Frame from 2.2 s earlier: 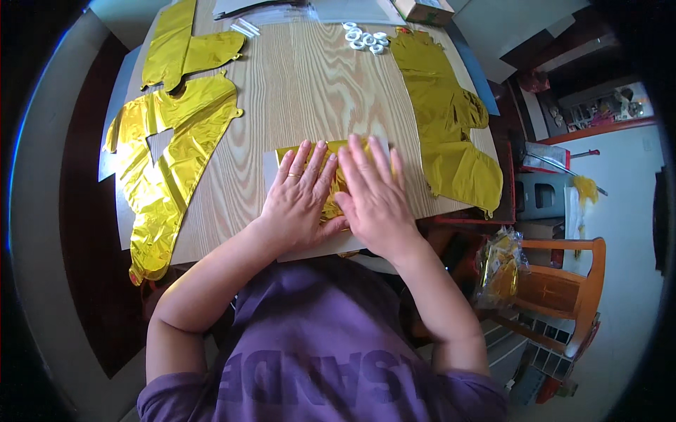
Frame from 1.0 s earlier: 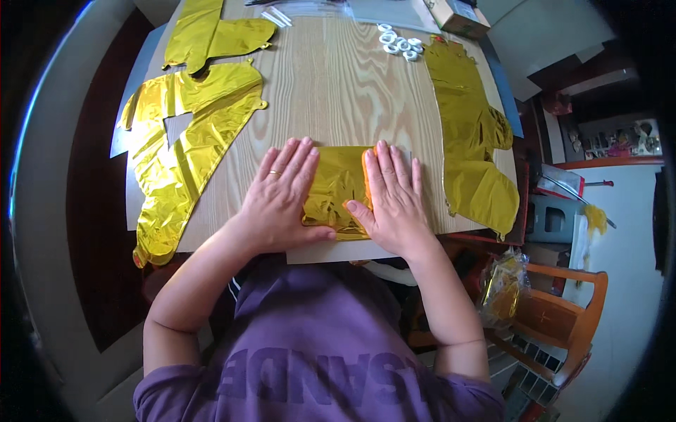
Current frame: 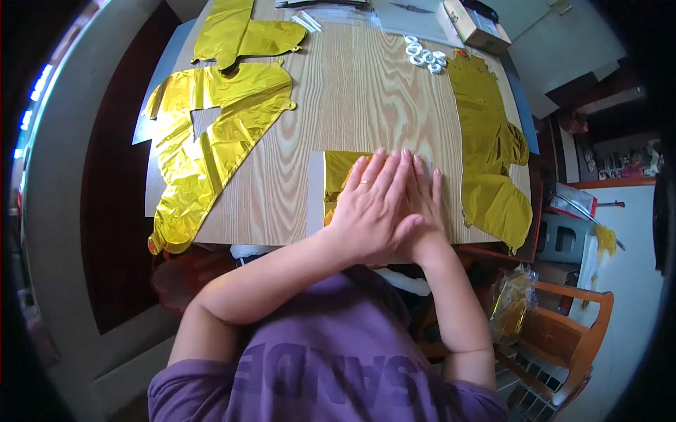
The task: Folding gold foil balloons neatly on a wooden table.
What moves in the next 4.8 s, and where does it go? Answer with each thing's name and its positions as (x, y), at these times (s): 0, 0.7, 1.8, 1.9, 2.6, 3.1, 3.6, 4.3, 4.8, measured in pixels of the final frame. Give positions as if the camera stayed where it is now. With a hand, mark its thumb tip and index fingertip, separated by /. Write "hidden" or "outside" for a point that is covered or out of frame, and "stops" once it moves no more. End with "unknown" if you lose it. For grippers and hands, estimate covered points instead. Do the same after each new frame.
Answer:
folded gold foil balloon: (338, 181) (338, 181) (384, 196) (384, 194) (361, 176) (363, 200) (369, 204) (370, 201) (368, 192)
grey cardboard backing sheet: (316, 200) (316, 200) (537, 137) (492, 96) (417, 185) (328, 243) (341, 250) (347, 243) (347, 243)
left hand: (416, 220)/(400, 162) (375, 218)/(348, 158) (377, 206)/(369, 154) (375, 210)/(373, 164) (325, 159)/(322, 134) (303, 198)/(319, 145) (355, 204)/(360, 158) (349, 201)/(353, 156) (337, 200)/(352, 175)
right hand: (371, 210)/(394, 156) (402, 197)/(424, 155) (541, 211)/(538, 199) (503, 161)/(502, 155) (425, 150)/(426, 136) (407, 184)/(401, 155) (388, 189)/(385, 157) (400, 244)/(396, 223) (409, 215)/(406, 194)

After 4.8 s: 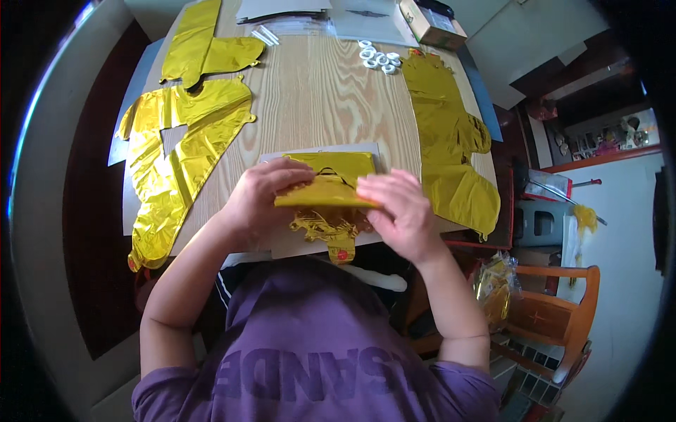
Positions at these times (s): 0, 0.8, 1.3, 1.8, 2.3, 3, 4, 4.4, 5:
folded gold foil balloon: (327, 192) (329, 150) stops
left hand: (298, 203)/(310, 177) (298, 128)/(304, 123) (303, 129)/(309, 123) (302, 133)/(308, 127) (302, 134)/(306, 129) (300, 125)/(303, 122) (301, 128)/(305, 124) (302, 131)/(307, 125) (304, 131)/(306, 130)
right hand: (369, 209)/(362, 189) (371, 155)/(371, 149) (364, 157)/(372, 151) (365, 154)/(366, 146) (365, 158)/(367, 151) (369, 165)/(373, 159) (359, 148)/(364, 141) (368, 147)/(369, 142) (370, 151)/(370, 145)

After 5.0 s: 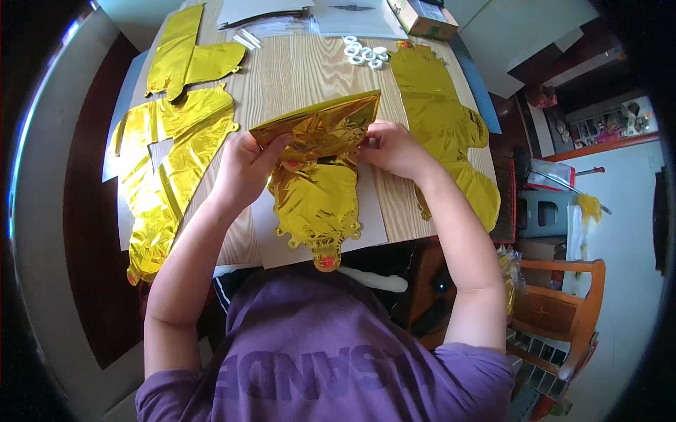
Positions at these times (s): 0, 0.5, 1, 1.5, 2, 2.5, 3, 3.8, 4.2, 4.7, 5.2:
folded gold foil balloon: (317, 160) (319, 160) (318, 161) (323, 179) (322, 175) (321, 171) (320, 171) (320, 169) (318, 165) (318, 173) (316, 172)
left hand: (286, 138)/(289, 136) (287, 139)/(292, 135) (287, 140)/(293, 135) (285, 163)/(296, 153) (282, 160)/(295, 145) (284, 152)/(292, 140) (284, 156)/(293, 142) (285, 154)/(293, 140) (290, 138)/(296, 131) (282, 156)/(295, 144) (287, 151)/(299, 138)
right hand: (360, 153)/(360, 146) (355, 150)/(355, 141) (354, 146)/(348, 140) (362, 154)/(353, 141) (369, 160)/(350, 137) (358, 176)/(362, 152) (348, 191)/(356, 153) (381, 150)/(381, 126) (359, 147)/(349, 132) (361, 148)/(356, 139) (374, 148)/(359, 106)

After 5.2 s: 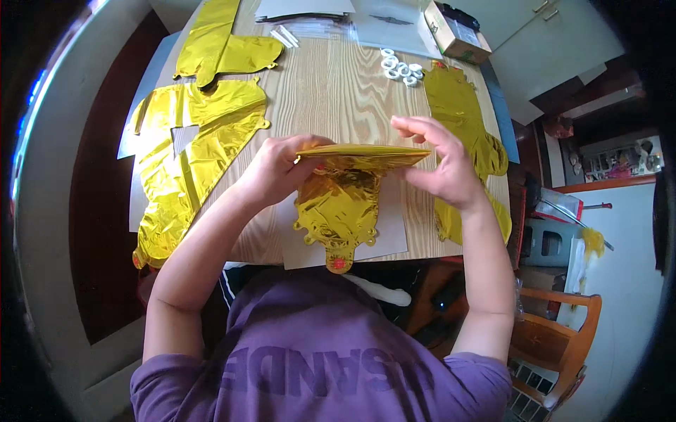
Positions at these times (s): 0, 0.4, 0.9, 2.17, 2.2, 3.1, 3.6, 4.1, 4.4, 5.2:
folded gold foil balloon: (343, 181) (349, 171) (348, 181) (342, 188) (343, 188) (347, 185) (347, 189) (346, 195) stops
left hand: (317, 157)/(331, 146) (298, 168)/(309, 151) (312, 169)/(316, 148) (317, 201)/(330, 180) (317, 201)/(329, 180) (317, 197)/(330, 177) (318, 200)/(331, 180) (313, 200)/(331, 164) (313, 206)/(329, 165) (313, 218)/(327, 166)
right hand: (403, 166)/(395, 124) (401, 138)/(395, 133) (393, 164)/(390, 152) (389, 216)/(375, 189) (391, 217)/(377, 186) (376, 142)/(380, 145) (377, 149)/(382, 155) (380, 154)/(389, 157) (381, 155)/(392, 154) (381, 192)/(384, 153)

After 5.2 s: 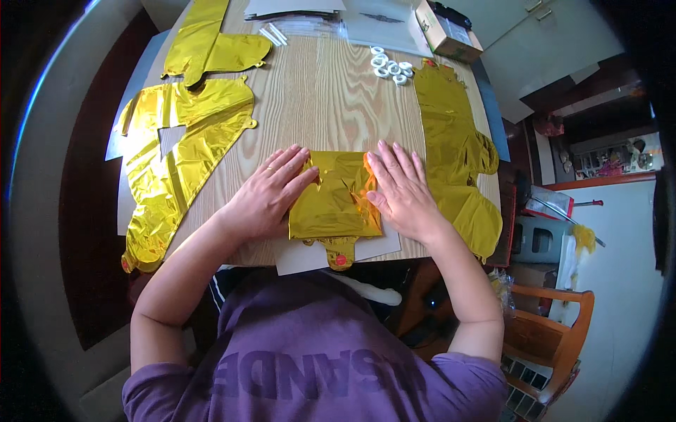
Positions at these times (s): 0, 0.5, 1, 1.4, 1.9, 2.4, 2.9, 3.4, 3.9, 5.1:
folded gold foil balloon: (335, 196) (330, 195) (330, 195) (330, 195) (330, 195) (330, 195) (334, 194) (334, 183) (339, 185) (340, 176)
small white ribbon roll: (381, 73) (381, 73) (381, 73) (381, 73) (381, 73) (381, 73) (380, 82) (385, 239) hidden hidden
left hand: (302, 218)/(316, 166) (302, 207)/(317, 167) (300, 213)/(316, 191) (299, 212)/(312, 193) (298, 217)/(308, 199) (298, 220)/(307, 200) (300, 217)/(311, 199) (296, 200)/(305, 181) (296, 186)/(305, 171) (303, 181)/(308, 173)
right hand: (371, 192)/(374, 153) (347, 212)/(357, 155) unknown

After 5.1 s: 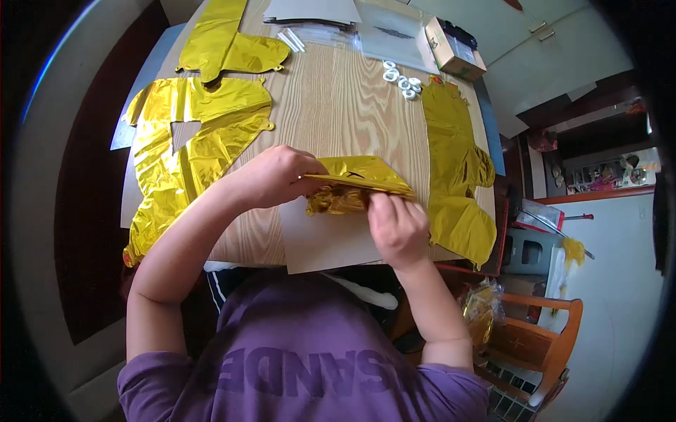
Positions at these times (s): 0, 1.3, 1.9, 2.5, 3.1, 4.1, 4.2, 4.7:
folded gold foil balloon: (354, 183) (358, 173) (354, 185) (350, 198) (356, 202) (344, 210) (345, 209) (351, 215)
grey cardboard backing sheet: (334, 238) (334, 238) (334, 238) (334, 238) (334, 238) (365, 249) (366, 246) (358, 167)
left hand: (318, 185)/(322, 178) (320, 174)/(323, 167) (310, 196)/(324, 184) (317, 257)/(328, 191) (350, 235)/(340, 164) (351, 247)/(331, 178) (352, 248)/(333, 176) (366, 251)/(337, 182)
right hand: (376, 203)/(374, 197) (338, 211)/(339, 188) (336, 234)/(329, 205) (379, 188)/(386, 159) (388, 172)/(381, 170) (352, 216)/(362, 175) (352, 207)/(365, 166) (354, 213)/(360, 168)

